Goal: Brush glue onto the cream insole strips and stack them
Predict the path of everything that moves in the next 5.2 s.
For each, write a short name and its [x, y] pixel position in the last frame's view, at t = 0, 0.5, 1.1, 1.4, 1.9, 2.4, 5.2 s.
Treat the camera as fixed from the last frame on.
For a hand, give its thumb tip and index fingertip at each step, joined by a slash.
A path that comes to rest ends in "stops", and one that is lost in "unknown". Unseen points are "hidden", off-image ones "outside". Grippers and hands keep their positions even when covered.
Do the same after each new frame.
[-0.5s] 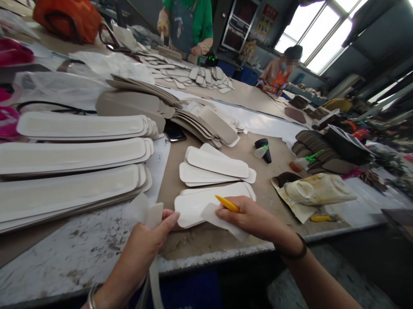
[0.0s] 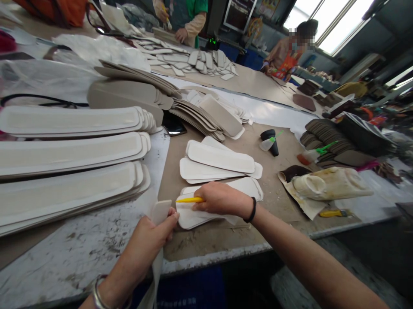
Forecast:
yellow-handled glue brush: [197, 200] [192, 202] [263, 194] [255, 191] [250, 188] [275, 193] hidden
bunch of thin translucent strips: [157, 232] [158, 226] [158, 223] [160, 220] [161, 216] [156, 217] hidden
thin translucent strip: [219, 214] [216, 213] [213, 206] [212, 206] [210, 206] [218, 152] [218, 152]
left hand: [182, 210]/[177, 221] [186, 208]/[175, 225] [185, 211]/[176, 219] [185, 213]/[174, 230] [186, 212]/[175, 232] [185, 213]/[174, 216] unknown
right hand: [194, 209]/[199, 207] [191, 207]/[195, 204] [255, 197]/[257, 201] [250, 194]/[253, 196] [246, 192]/[250, 194] [267, 190]/[266, 198] unknown

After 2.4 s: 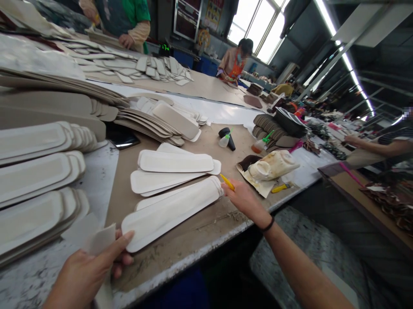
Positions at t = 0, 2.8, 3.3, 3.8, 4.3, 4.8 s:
yellow-handled glue brush: [230, 185] hidden [180, 211] [208, 197] [204, 207] [157, 254]
bunch of thin translucent strips: [97, 249] hidden [103, 265] [101, 260] [106, 250] [112, 279]

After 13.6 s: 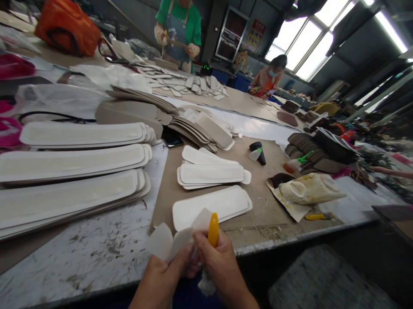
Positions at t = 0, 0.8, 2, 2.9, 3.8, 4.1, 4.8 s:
yellow-handled glue brush: [211, 244] [193, 206] [243, 198] [262, 202] [261, 189] [261, 176] [238, 210]
bunch of thin translucent strips: [171, 249] [159, 224] [165, 227] [159, 224] [152, 214] [165, 218] [158, 231]
cream insole board: [210, 207] [210, 207] [210, 207] [207, 212] [212, 189] [210, 166] [210, 166]
thin translucent strip: [200, 226] [216, 223] [205, 213] [205, 213] [212, 189] [210, 166] [210, 166]
left hand: [197, 243]/[195, 254] [181, 214]/[172, 236] [181, 216]/[169, 247] [179, 216]/[166, 246] [175, 196]/[175, 209] [186, 212]/[176, 235] [182, 218]/[172, 247]
right hand: [199, 227]/[197, 234] [191, 217]/[197, 215] [238, 202]/[242, 202] [250, 198]/[250, 206] [248, 179]/[253, 187] [250, 173]/[253, 182] [247, 195]/[234, 203]

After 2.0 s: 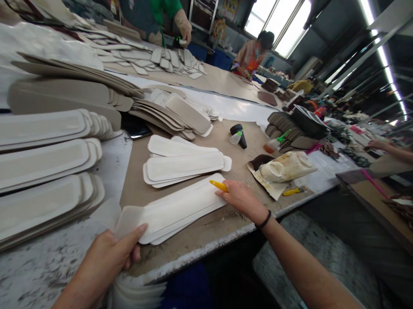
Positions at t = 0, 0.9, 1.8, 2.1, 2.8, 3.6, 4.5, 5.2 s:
yellow-handled glue brush: [223, 187] [242, 189] [239, 178] [240, 162] [208, 211] [224, 199] [214, 216] [170, 247]
bunch of thin translucent strips: [127, 240] [117, 240] [97, 235] [125, 230] [112, 251] [120, 239] [113, 250] [108, 284]
cream insole board: [183, 209] [182, 211] [185, 185] [183, 158] stops
thin translucent strip: [183, 209] [182, 211] [186, 185] [183, 158] stops
left hand: [148, 222]/[136, 261] [145, 224]/[130, 263] [131, 204]/[137, 217] [154, 217]/[143, 246] [146, 227]/[135, 264] [146, 228]/[134, 266] [144, 231]/[139, 263] [151, 258]/[158, 288]
right hand: [218, 192]/[222, 191] [229, 187]/[230, 194] [224, 169]/[230, 176] [228, 160]/[233, 168] [217, 192]/[204, 202] [218, 195]/[218, 198] [206, 213]/[204, 216] [138, 255]/[152, 252]

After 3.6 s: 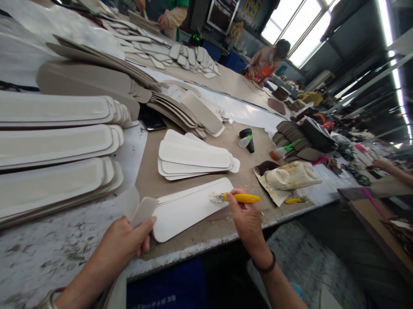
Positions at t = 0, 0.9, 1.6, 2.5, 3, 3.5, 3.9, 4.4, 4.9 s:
yellow-handled glue brush: [234, 198] [226, 213] [189, 235] [198, 242] [247, 214] [177, 205] [170, 209] [225, 202] [228, 192]
bunch of thin translucent strips: [137, 223] [132, 232] [135, 261] [143, 268] [121, 278] [129, 247] [131, 241] [138, 244] [141, 236]
thin translucent strip: hidden hidden hidden [177, 231] [239, 250] [204, 227] [202, 226] [197, 215] [194, 211]
left hand: [160, 216]/[148, 250] [161, 218]/[154, 247] [174, 243]/[176, 271] [179, 245]/[177, 238] [165, 264]/[150, 275] [160, 220]/[146, 242] [163, 217]/[149, 248] [164, 221]/[151, 252] [168, 220]/[155, 251]
right hand: [229, 194]/[229, 197] [219, 209]/[217, 212] [162, 238]/[170, 238] [181, 229]/[182, 236] [226, 210]/[231, 214] [171, 214]/[178, 215] [169, 214]/[175, 212] [218, 206]/[220, 209] [226, 192]/[229, 192]

